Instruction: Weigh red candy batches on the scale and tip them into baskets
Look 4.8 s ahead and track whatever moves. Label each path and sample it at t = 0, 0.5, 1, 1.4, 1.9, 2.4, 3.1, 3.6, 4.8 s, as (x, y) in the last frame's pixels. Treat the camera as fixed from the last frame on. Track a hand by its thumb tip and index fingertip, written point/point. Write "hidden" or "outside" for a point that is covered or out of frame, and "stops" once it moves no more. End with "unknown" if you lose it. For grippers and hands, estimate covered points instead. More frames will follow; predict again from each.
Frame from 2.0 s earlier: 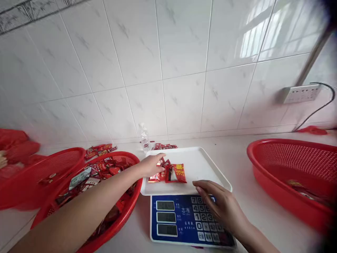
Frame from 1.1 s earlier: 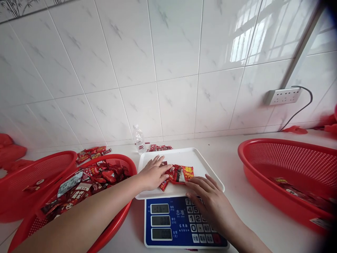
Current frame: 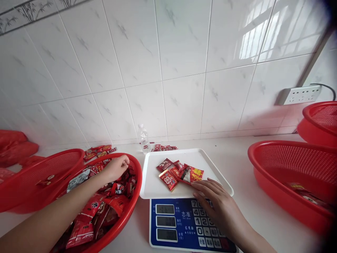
bunch of red and yellow snack packets: (180, 174) (180, 174) (180, 174) (180, 174) (180, 174) (180, 174) (187, 172) stops
small red candy: hidden hidden hidden hidden (125, 169) (152, 168) hidden hidden hidden
left hand: (127, 165)/(128, 165) (126, 181)/(132, 177) (124, 176)/(130, 171) (125, 182)/(134, 176) (128, 172)/(125, 173) (153, 168)/(144, 166) (190, 185)/(182, 163) (188, 175)/(183, 161) (189, 177)/(182, 160)
right hand: (197, 192)/(191, 185) (197, 192)/(191, 185) (197, 191)/(192, 185) (197, 192)/(191, 186) (217, 189)/(233, 169) (204, 188)/(198, 178) (197, 192)/(189, 179) (203, 186)/(197, 183) (201, 185)/(198, 180)

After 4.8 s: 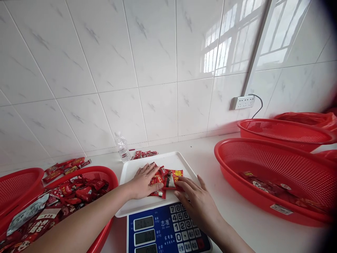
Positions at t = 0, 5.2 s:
right hand: (177, 190)/(174, 185) (214, 155)/(213, 150)

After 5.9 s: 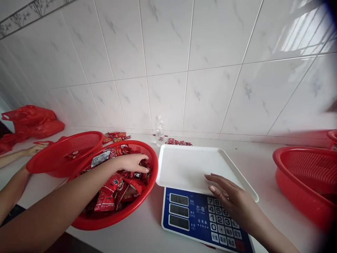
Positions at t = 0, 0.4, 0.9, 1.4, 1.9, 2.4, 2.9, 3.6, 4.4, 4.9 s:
handful of red and white wrapped candies: hidden hidden (141, 154) (176, 154) (200, 169) (200, 169) (200, 169) (200, 169) (200, 169) (210, 168)
red wrapped candy: hidden hidden hidden hidden (177, 159) (179, 159) (183, 153) (156, 148) hidden hidden
left hand: (148, 172)/(151, 162) (147, 178)/(151, 169) (142, 158)/(144, 154) (180, 155)/(181, 150) (178, 166)/(184, 156) (180, 167)/(186, 159) (185, 158)/(186, 154) (160, 150)/(160, 147) (163, 153)/(162, 151) (209, 185)/(203, 156)
right hand: (210, 186)/(204, 178) (213, 186)/(206, 180) (214, 186)/(206, 180) (213, 186)/(207, 179) (211, 186)/(205, 176) (211, 186)/(205, 176) (211, 186)/(204, 177) (211, 187)/(204, 177) (210, 187)/(204, 178) (216, 183)/(210, 171)

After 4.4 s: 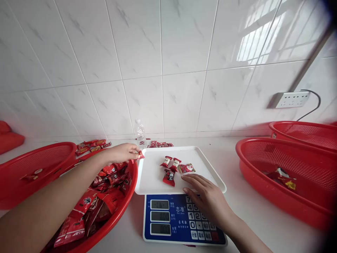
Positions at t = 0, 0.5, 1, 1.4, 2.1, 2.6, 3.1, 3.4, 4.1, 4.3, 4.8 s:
handful of red and white wrapped candies: (174, 169) (183, 169) (185, 168) (184, 168) (181, 168) (181, 168) (184, 171) (176, 169) (175, 167) (175, 167) (175, 164)
left hand: (141, 160)/(141, 158) (186, 185)/(180, 156) (184, 178)/(182, 153) unknown
right hand: (187, 187)/(181, 179) (191, 182)/(186, 171) (194, 179)/(189, 170) (190, 184)/(186, 171) (192, 181)/(187, 172) (190, 184)/(185, 172) (191, 181)/(188, 171) stops

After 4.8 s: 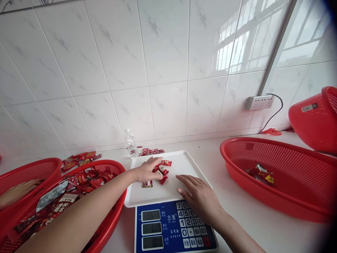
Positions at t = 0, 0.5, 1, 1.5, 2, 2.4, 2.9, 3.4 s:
handful of red and white wrapped candies: (161, 171) (164, 177) (162, 177) (164, 176) (164, 174) (165, 173) (169, 174) (167, 180)
left hand: (162, 177)/(164, 158) (171, 176)/(171, 168) (151, 185)/(154, 165) (154, 176)/(158, 167) (154, 167)/(157, 162) (163, 164)/(161, 157) (173, 175)/(173, 165) (171, 168)/(174, 171)

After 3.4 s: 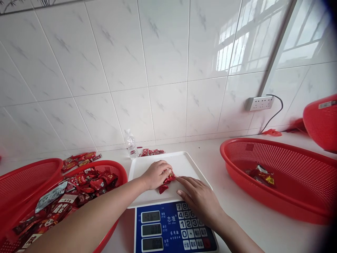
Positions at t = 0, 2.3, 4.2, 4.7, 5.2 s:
handful of red and white wrapped candies: (167, 181) (161, 176) hidden hidden hidden
left hand: (171, 169)/(174, 172) (165, 181)/(155, 162) (99, 177)/(101, 177) (115, 203)/(117, 200) (108, 189)/(114, 183)
right hand: (180, 188)/(174, 178) (179, 196)/(175, 181) (175, 184)/(174, 175) stops

